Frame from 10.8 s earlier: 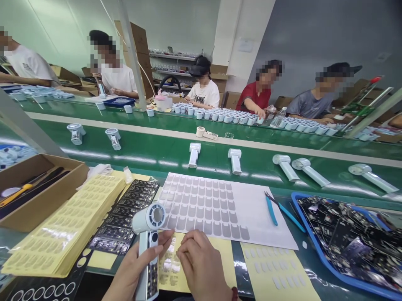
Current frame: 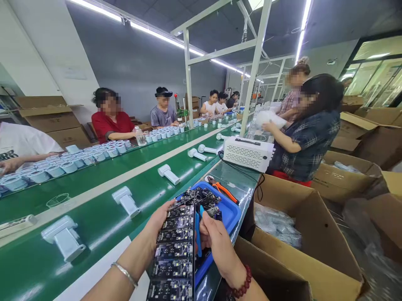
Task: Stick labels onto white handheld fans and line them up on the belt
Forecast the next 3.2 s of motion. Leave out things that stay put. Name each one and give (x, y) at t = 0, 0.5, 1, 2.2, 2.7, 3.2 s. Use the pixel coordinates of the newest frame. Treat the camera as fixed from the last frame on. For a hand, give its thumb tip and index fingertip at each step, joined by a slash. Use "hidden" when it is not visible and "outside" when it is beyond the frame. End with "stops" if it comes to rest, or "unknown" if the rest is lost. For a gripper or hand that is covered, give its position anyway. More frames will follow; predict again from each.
blue-handled cutters: (199, 227) (202, 232) (201, 221) (201, 235) (194, 241) (201, 232)
black circuit board panel: (175, 251) (174, 230) (180, 222) (180, 211) (180, 209) hidden
left hand: (179, 197)/(186, 208) (182, 198)/(181, 201) (176, 199)/(184, 202) (178, 199)/(178, 202) (174, 201)/(173, 203) unknown
right hand: (207, 209)/(206, 234) (202, 218)/(201, 244) (209, 202)/(205, 226) (201, 224)/(201, 250) (203, 224)/(202, 252) (208, 219)/(208, 245)

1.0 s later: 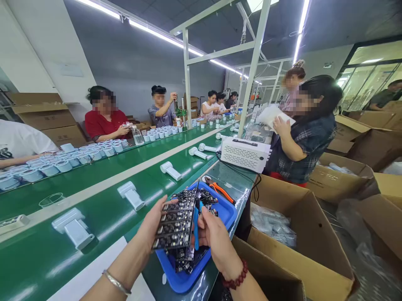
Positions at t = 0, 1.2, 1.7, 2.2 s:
blue-handled cutters: (197, 222) (197, 235) (189, 241) (197, 233)
black circuit board panel: (176, 222) (177, 212) (176, 210) hidden
left hand: (172, 199)/(180, 202) (175, 200)/(174, 203) (170, 201)/(170, 204) unknown
right hand: (205, 203)/(201, 227) (197, 225)/(196, 251) (199, 224)/(198, 252) (204, 219)/(204, 245)

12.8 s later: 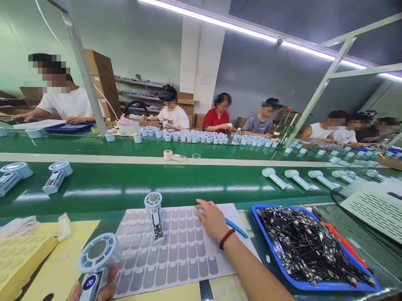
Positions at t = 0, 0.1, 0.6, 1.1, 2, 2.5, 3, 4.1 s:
white handheld fan: hidden hidden (91, 300) (103, 290) (90, 300) outside outside outside
right hand: (195, 211)/(194, 203) (194, 209)/(194, 202) (196, 208)/(197, 199) (126, 300)/(141, 252) outside/(105, 288) (145, 292)/(152, 259) outside outside

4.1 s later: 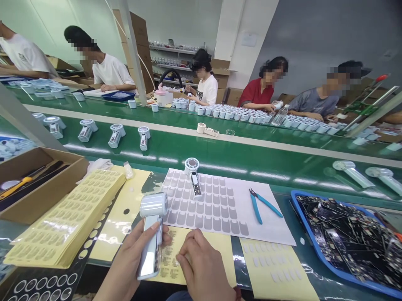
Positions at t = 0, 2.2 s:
white handheld fan: (151, 234) (189, 146)
left hand: (164, 221)/(164, 221) (189, 141)/(187, 143)
right hand: (183, 257)/(180, 259) (246, 226)/(242, 206)

